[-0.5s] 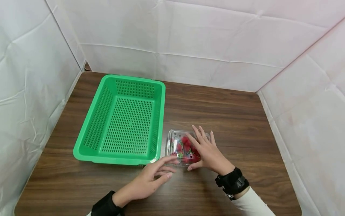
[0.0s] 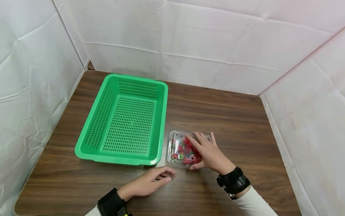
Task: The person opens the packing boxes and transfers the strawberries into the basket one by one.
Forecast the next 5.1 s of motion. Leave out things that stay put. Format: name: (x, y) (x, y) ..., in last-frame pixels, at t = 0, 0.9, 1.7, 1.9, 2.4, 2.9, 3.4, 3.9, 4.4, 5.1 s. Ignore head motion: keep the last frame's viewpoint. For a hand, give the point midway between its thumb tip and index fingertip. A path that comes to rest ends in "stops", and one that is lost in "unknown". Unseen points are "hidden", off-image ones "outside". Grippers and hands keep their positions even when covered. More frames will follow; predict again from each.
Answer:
left hand: (175, 173) (178, 163) (177, 165) (177, 165) (177, 165) (177, 165) (177, 165) (178, 174) (178, 165) (97, 119)
right hand: (189, 150) (189, 148) (191, 145) (190, 146) (198, 144) (214, 124) (206, 129) (205, 134) stops

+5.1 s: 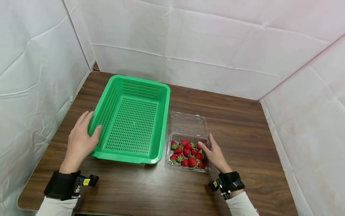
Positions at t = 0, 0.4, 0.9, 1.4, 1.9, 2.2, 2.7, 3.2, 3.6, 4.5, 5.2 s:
red strawberry: (180, 157) (180, 157) (180, 157) (180, 157) (178, 156) (179, 155) (183, 150) (172, 133) (155, 125) (128, 120) (117, 124)
right hand: (205, 136) (206, 137) (190, 139) (176, 155) (175, 155) (175, 154) (177, 148) (167, 133) (149, 124) (126, 121) (120, 126)

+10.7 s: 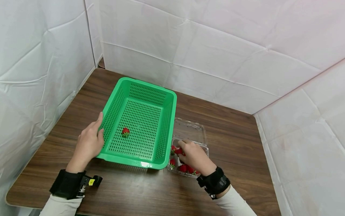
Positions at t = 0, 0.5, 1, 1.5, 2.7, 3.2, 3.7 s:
red strawberry: (179, 151) (177, 141) (164, 133) (151, 130) (130, 126) stops
right hand: (180, 150) (177, 142) (165, 136) (152, 132) (134, 128) (134, 127) (132, 125)

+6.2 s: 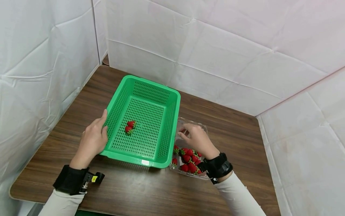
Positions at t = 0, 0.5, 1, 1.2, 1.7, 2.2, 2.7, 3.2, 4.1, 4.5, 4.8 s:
red strawberry: (176, 149) (176, 149) (176, 149) (177, 148) (176, 148) (177, 148) (182, 143) (184, 139) (172, 122) (161, 118) (156, 117)
right hand: (179, 133) (178, 143) (175, 149) (175, 150) (177, 152) (177, 150) (179, 142) (180, 138) (172, 122) (161, 119) (156, 118)

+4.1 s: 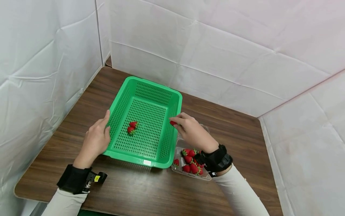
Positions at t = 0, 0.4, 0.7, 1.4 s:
red strawberry: (174, 122) (163, 119) (158, 118) (149, 112)
right hand: (174, 123) (163, 119) (158, 119) (148, 115)

